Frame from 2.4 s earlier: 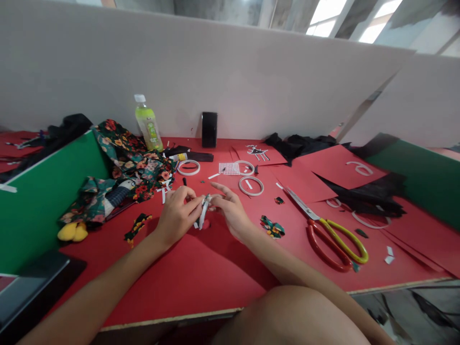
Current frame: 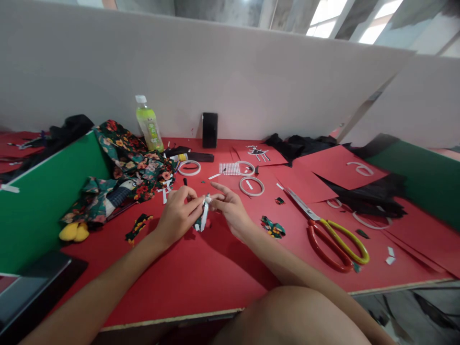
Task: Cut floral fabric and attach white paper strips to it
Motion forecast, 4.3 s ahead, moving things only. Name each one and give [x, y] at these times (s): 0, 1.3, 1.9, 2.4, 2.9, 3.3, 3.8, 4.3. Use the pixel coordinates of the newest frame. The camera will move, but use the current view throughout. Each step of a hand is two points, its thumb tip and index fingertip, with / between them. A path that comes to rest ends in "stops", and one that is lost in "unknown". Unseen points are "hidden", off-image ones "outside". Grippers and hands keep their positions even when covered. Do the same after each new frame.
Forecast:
left hand: [202, 202]/[206, 198] [202, 203]/[207, 199] [201, 203]/[207, 198] [201, 201]/[204, 201] [200, 200]/[202, 202] [199, 199]/[201, 201] [198, 198]/[199, 202] [192, 194]/[194, 196]

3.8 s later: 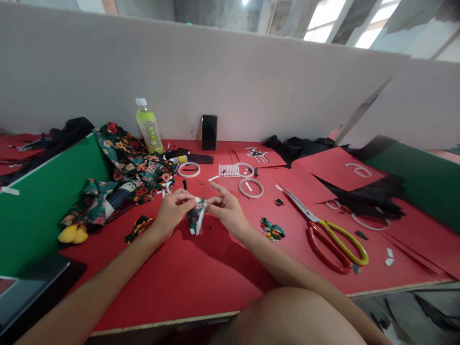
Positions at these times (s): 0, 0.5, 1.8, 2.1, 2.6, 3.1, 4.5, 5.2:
small floral fabric piece with white strips: [197, 217] [198, 215] [202, 207] [204, 208] [202, 211] [201, 213] [201, 215] [202, 218]
white backing paper strip: [198, 200] [194, 197] [172, 186] hidden hidden hidden hidden hidden
left hand: [197, 200]/[199, 204] [192, 196]/[194, 198] [175, 185]/[170, 182] [174, 191]/[174, 181] [188, 203]/[195, 191] [188, 206]/[201, 193] [192, 211]/[208, 195] [190, 209]/[203, 193]
right hand: [204, 205]/[207, 180] [206, 202]/[210, 182] [212, 198]/[213, 182] [211, 199]/[210, 183] [209, 202]/[206, 185] [207, 205]/[205, 182] [202, 209]/[207, 181] [205, 205]/[207, 183]

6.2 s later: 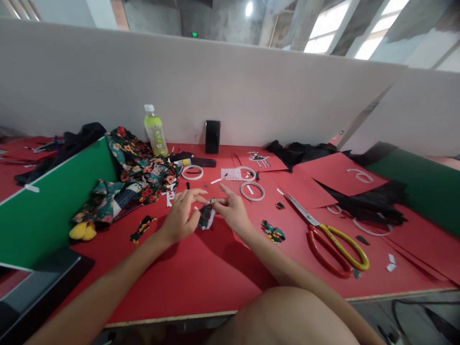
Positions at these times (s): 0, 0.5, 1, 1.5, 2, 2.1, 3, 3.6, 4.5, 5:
small floral fabric piece with white strips: [206, 216] [206, 215] [207, 211] [208, 217] [208, 224] [208, 224] [200, 223] [204, 206] [202, 194] [205, 189]
left hand: [195, 208]/[206, 194] [195, 207]/[203, 196] [195, 205]/[200, 192] [196, 207]/[203, 192] [197, 208]/[208, 192] [196, 206]/[207, 191] [203, 207]/[205, 216] [200, 200]/[200, 194] [194, 192]/[197, 186] [205, 203]/[200, 188]
right hand: [213, 204]/[217, 182] [214, 202]/[219, 185] [216, 197]/[216, 181] [206, 209]/[211, 184] [203, 222]/[202, 192] [203, 224]/[200, 193] [204, 226]/[203, 182] [212, 201]/[217, 169] [224, 203]/[240, 166] [234, 191]/[239, 161]

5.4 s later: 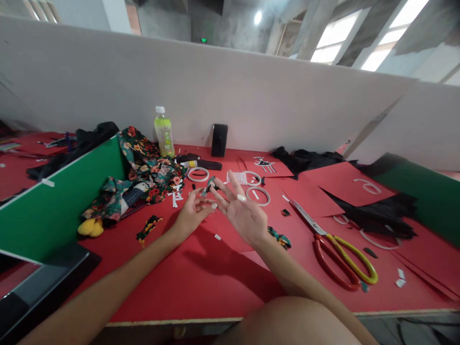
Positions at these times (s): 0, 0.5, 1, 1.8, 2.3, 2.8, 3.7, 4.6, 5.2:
small floral fabric piece with white strips: [207, 191] [202, 195] [206, 195] [206, 194] [209, 185] [206, 197] [199, 231] [187, 243] [209, 238]
left hand: [216, 205]/[206, 190] [207, 198]/[205, 196] [201, 200]/[202, 205] [198, 202]/[197, 200] [205, 201]/[197, 181] [192, 184]/[193, 185] [213, 223]/[209, 207] [203, 202]/[210, 206] [218, 217]/[215, 226]
right hand: [239, 195]/[233, 165] [224, 203]/[224, 171] [219, 209]/[230, 173] [220, 206]/[231, 175] [218, 217]/[229, 181] unknown

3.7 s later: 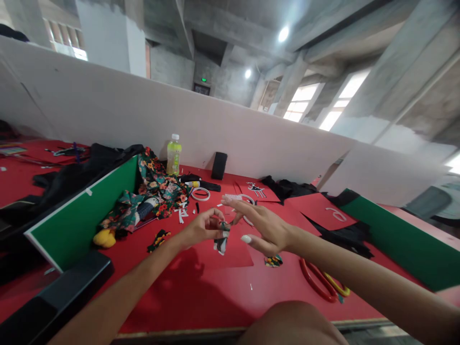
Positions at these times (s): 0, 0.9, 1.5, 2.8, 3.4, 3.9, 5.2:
small floral fabric piece with white strips: [221, 240] [230, 240] [231, 244] [233, 243] [224, 230] [222, 230] [235, 225]
left hand: [229, 234]/[221, 223] [222, 216]/[223, 221] [235, 229]/[227, 238] [234, 230]/[229, 239] [226, 217]/[222, 225] [222, 220]/[223, 216] [226, 235]/[226, 233]
right hand: [245, 241]/[227, 201] [261, 249]/[248, 200] [261, 223]/[241, 186] [258, 190]/[243, 173] [238, 221]/[231, 224] [227, 230]/[224, 227] [243, 217]/[243, 223]

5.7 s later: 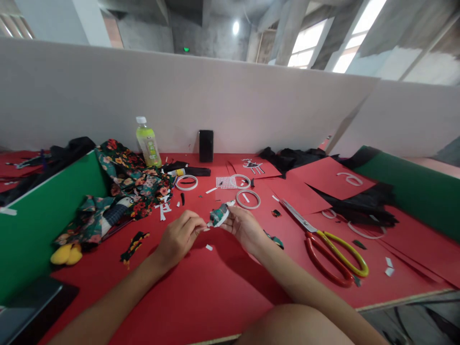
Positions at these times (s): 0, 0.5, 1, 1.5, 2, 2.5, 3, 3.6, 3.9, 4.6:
left hand: [203, 225]/[204, 227] [203, 229]/[206, 225] [210, 232]/[205, 220] [205, 225]/[207, 225] [203, 221]/[205, 222] [203, 225]/[205, 223] [206, 224]/[203, 215] [213, 230]/[208, 213] [210, 230]/[205, 214] [210, 232]/[204, 214]
right hand: [227, 205]/[226, 209] [226, 206]/[223, 209] [225, 206]/[224, 210] [226, 206]/[227, 211] [227, 204]/[229, 207] [223, 210]/[227, 207] [226, 209]/[232, 202] [224, 212]/[229, 204] [222, 213]/[226, 206] [223, 212]/[226, 208]

